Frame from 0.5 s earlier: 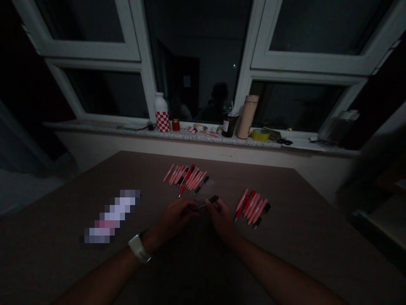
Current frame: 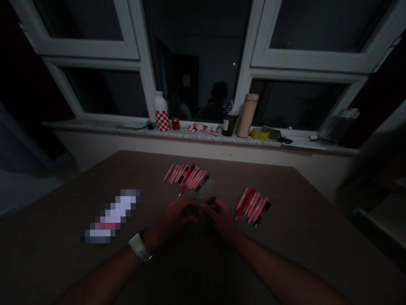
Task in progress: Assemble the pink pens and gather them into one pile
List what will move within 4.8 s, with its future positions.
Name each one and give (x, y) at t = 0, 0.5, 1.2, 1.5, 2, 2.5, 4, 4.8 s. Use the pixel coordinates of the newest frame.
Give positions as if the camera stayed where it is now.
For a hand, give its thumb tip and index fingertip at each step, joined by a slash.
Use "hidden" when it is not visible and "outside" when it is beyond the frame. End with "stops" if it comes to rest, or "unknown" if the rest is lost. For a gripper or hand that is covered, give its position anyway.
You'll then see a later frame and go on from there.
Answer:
left hand: (197, 218)/(195, 209) (195, 210)/(195, 203) (194, 207)/(199, 192) (191, 203)/(193, 198) (190, 206)/(191, 202) (191, 207)/(192, 205) (196, 209)/(198, 203) (196, 209)/(200, 203)
right hand: (202, 204)/(204, 209) (205, 202)/(207, 204) (204, 202)/(200, 202) (208, 199)/(212, 199) (210, 198)/(215, 198) (209, 199)/(213, 199) (205, 200)/(205, 201) (206, 200)/(208, 203)

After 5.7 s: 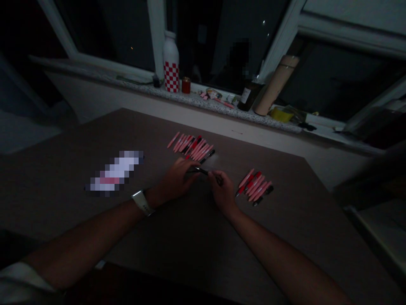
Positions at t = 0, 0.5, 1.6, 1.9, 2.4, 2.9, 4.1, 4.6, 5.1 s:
black and clear pen: (207, 173) (214, 171) (215, 171) (216, 176) (214, 173) (213, 173) (216, 171) stops
left hand: (199, 175)/(201, 167) (199, 182)/(201, 179) (197, 176)/(199, 175) (190, 167)/(193, 164) (192, 166)/(195, 164) (198, 172)/(200, 172) (191, 170)/(194, 170) (190, 172)/(190, 172) (190, 174)/(191, 173)
right hand: (211, 173)/(210, 175) (219, 170)/(219, 173) (220, 170)/(219, 173) (223, 169)/(220, 179) (219, 169)/(218, 176) (217, 170)/(215, 175) (219, 169)/(215, 170) (213, 171)/(211, 169) (220, 169)/(213, 175)

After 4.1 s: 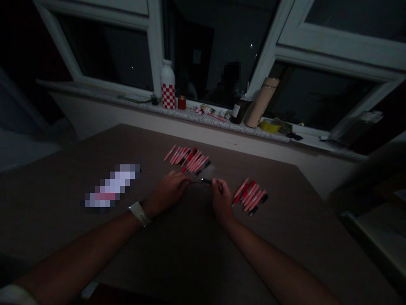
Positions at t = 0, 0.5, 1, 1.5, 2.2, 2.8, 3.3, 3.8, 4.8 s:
black and clear pen: (211, 182) (208, 183) (210, 182) (212, 182) (219, 179) stops
thin black pen refill: (194, 181) (192, 183) (197, 187) (200, 189) (202, 188) stops
left hand: (187, 182)/(191, 182) (187, 185)/(187, 184) (187, 186)/(188, 185) (191, 188)/(192, 188) (190, 182)/(192, 181) (194, 187)/(196, 186) stops
right hand: (214, 180)/(211, 182) (209, 183)/(207, 180) (215, 180)/(209, 186) (219, 180)/(212, 187) (225, 178)/(216, 187) (228, 178)/(220, 186) stops

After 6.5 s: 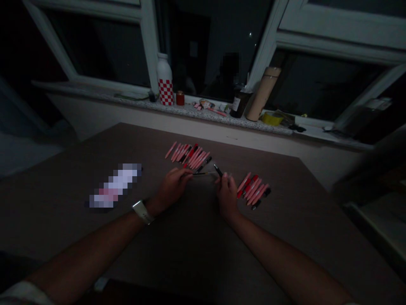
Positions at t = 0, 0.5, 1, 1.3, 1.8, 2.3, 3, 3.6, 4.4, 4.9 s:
black and clear pen: (219, 173) (215, 177) (216, 178) (206, 187) (205, 189) (206, 188) (200, 187) (194, 183) (193, 178) (190, 176)
thin black pen refill: (199, 174) (196, 173) (195, 172) (193, 167) (195, 172) (199, 174) (205, 182) (212, 178) (210, 178) (207, 174)
left hand: (191, 176)/(193, 175) (190, 176)/(192, 174) (190, 175)/(192, 175) (192, 174)/(192, 175) (199, 179)/(203, 179) (201, 183)/(202, 183) (203, 192)/(202, 184) (199, 183)/(200, 179) (195, 178)/(198, 178) (192, 175)/(195, 176)
right hand: (226, 174)/(219, 181) (215, 177)/(215, 176) (221, 175)/(218, 180) (206, 181)/(206, 185) (196, 190)/(196, 189) (198, 189)/(198, 187) (202, 185)/(202, 183) (220, 176)/(211, 180) (223, 174)/(212, 182) (220, 176)/(212, 173)

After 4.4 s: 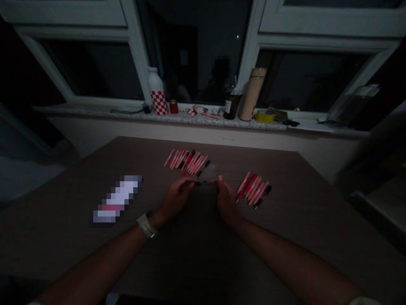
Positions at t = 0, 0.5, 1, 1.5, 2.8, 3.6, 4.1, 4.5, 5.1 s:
black and clear pen: (192, 184) (189, 182) (188, 182) (203, 189) stops
right hand: (221, 177)/(211, 185) (218, 179)/(210, 176) (214, 180)/(208, 179) (200, 190)/(199, 188) (198, 193)/(198, 192) (199, 192)/(198, 197) (197, 193)/(197, 194) (197, 193)/(197, 194) (200, 189)/(198, 199)

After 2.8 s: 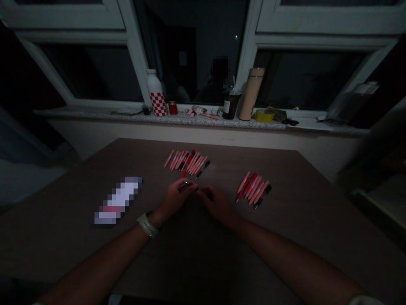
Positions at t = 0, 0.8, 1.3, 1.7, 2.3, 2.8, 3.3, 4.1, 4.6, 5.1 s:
black and clear pen: (203, 191) (203, 192) (202, 191) (202, 191) (202, 190) (202, 192) (206, 178) (208, 186) (214, 181) (219, 179)
left hand: (197, 186)/(195, 188) (197, 185)/(194, 188) (197, 185)/(194, 188) (196, 185)/(193, 188) (196, 184)/(192, 188) (196, 184)/(191, 189) (191, 179)/(189, 180) (200, 180)/(197, 184) (208, 183)/(206, 177) (212, 192)/(209, 192)
right hand: (198, 193)/(198, 192) (199, 192)/(198, 197) (197, 194)/(197, 195) (197, 194)/(197, 195) (200, 190)/(198, 200) (198, 192)/(197, 198) (208, 184)/(207, 178) (209, 184)/(207, 178) (212, 181)/(211, 181) (216, 177)/(219, 174)

